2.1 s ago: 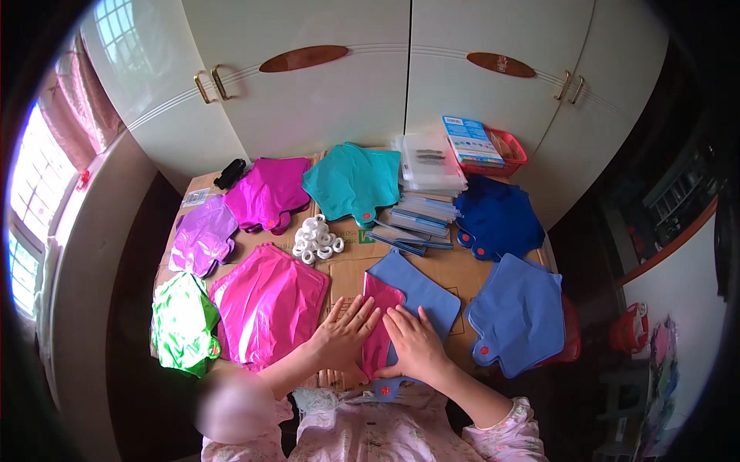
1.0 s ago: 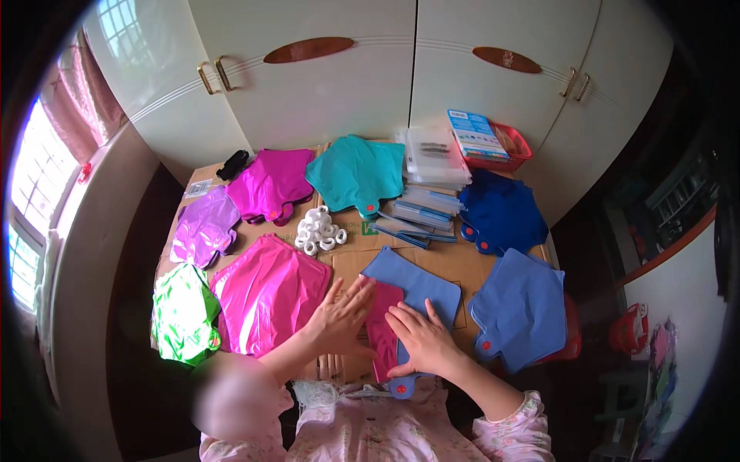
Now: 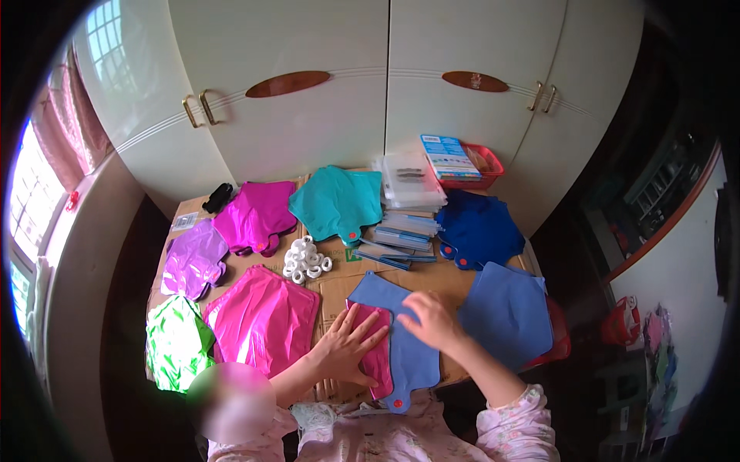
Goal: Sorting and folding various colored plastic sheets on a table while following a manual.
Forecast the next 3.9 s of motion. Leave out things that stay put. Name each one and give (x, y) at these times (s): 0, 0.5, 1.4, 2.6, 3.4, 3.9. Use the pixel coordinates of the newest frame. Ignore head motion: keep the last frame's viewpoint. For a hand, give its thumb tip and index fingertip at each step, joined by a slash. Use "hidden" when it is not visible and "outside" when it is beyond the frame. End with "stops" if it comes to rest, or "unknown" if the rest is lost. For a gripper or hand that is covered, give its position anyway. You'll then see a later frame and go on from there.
pink and blue foil balloon stack: (392, 338) (393, 336) (390, 331) (377, 325) stops
right hand: (399, 320)/(406, 304) (399, 302)/(407, 301) (402, 331)/(437, 285) (387, 366)/(387, 341) (390, 368)/(384, 346) (387, 368)/(382, 350)

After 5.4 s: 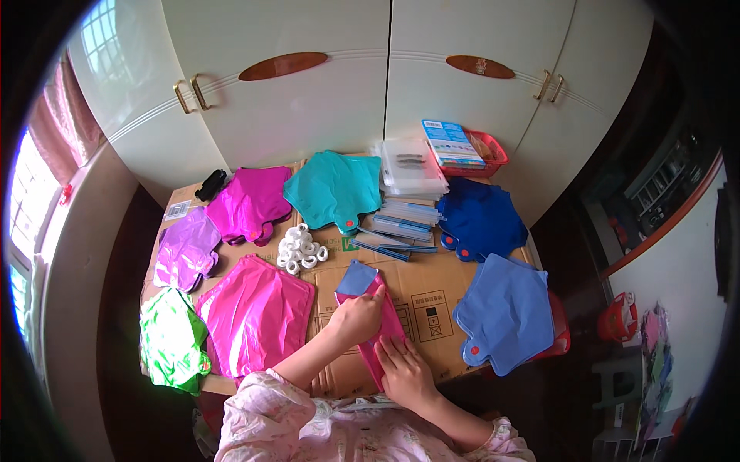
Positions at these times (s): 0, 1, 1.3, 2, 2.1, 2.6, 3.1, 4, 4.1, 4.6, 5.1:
pink and blue foil balloon stack: (377, 322) (379, 329) (380, 326) (381, 327) (381, 327) (379, 327) (375, 328) (366, 323) (362, 322) (361, 326) (365, 331)
left hand: (374, 313)/(377, 286) (389, 328)/(375, 271) (390, 327)/(376, 269) (391, 328)/(376, 271) (392, 328)/(377, 271) (386, 327)/(386, 322) (376, 299)/(378, 277) (354, 333)/(337, 328) (352, 334)/(334, 330) (353, 337)/(336, 338) (353, 338)/(342, 336)
right hand: (386, 370)/(381, 345) (425, 390)/(412, 378) (398, 318)/(393, 307) (413, 363)/(397, 349) (409, 364)/(400, 352) (391, 360)/(384, 340) (391, 361)/(383, 340) (378, 355)/(364, 337) (375, 354)/(361, 336) (380, 349)/(378, 330) (382, 349)/(381, 327)

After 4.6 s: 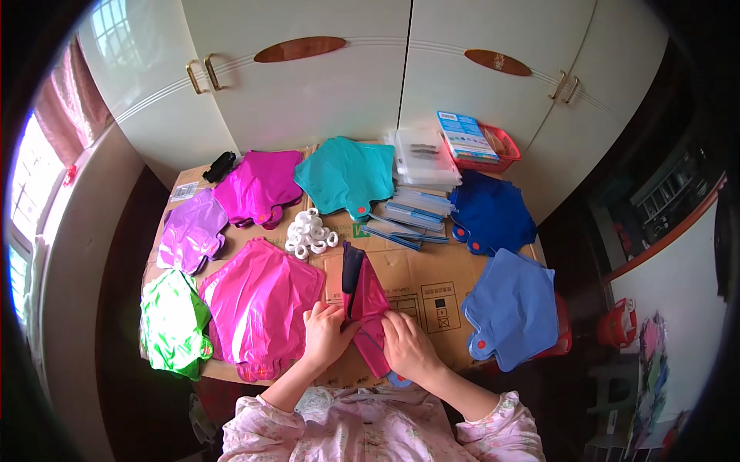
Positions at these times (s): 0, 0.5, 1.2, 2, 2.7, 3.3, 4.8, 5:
pink and blue foil balloon stack: (369, 315) (373, 320) (376, 336) (390, 345) (389, 353) (392, 357) (382, 352) (382, 352)
left hand: (360, 325)/(342, 326) (360, 327)/(349, 324) (352, 332)/(355, 323) (351, 348)/(361, 326) (350, 359)/(358, 332) (371, 389)/(373, 357) (355, 357)/(351, 359) (355, 356)/(351, 358)
right hand: (387, 339)/(386, 320) (389, 339)/(389, 317) (391, 338)/(389, 318) (388, 353)/(390, 323) (394, 327)/(379, 321) (407, 342)/(382, 325) (408, 343)/(409, 338) (403, 354)/(407, 344)

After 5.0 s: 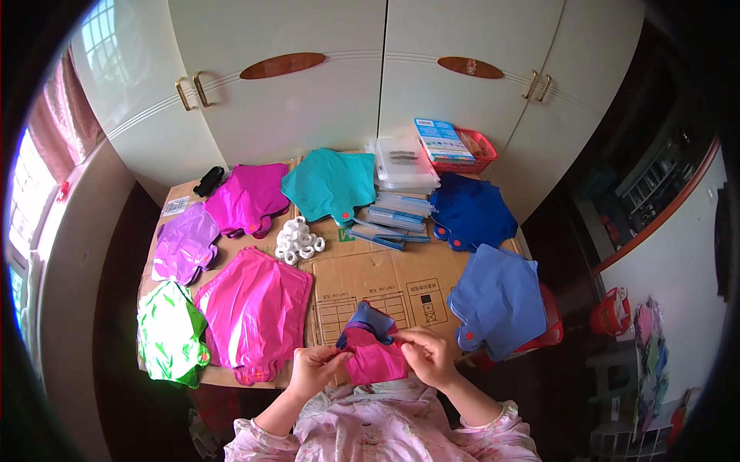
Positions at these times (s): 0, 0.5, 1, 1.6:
left hand: (348, 354)/(344, 356) (351, 349)/(350, 352) (348, 325)/(350, 320) (349, 335)/(351, 324)
right hand: (393, 346)/(396, 337) (393, 335)/(388, 329) (385, 315)/(390, 321) (390, 313)/(383, 313)

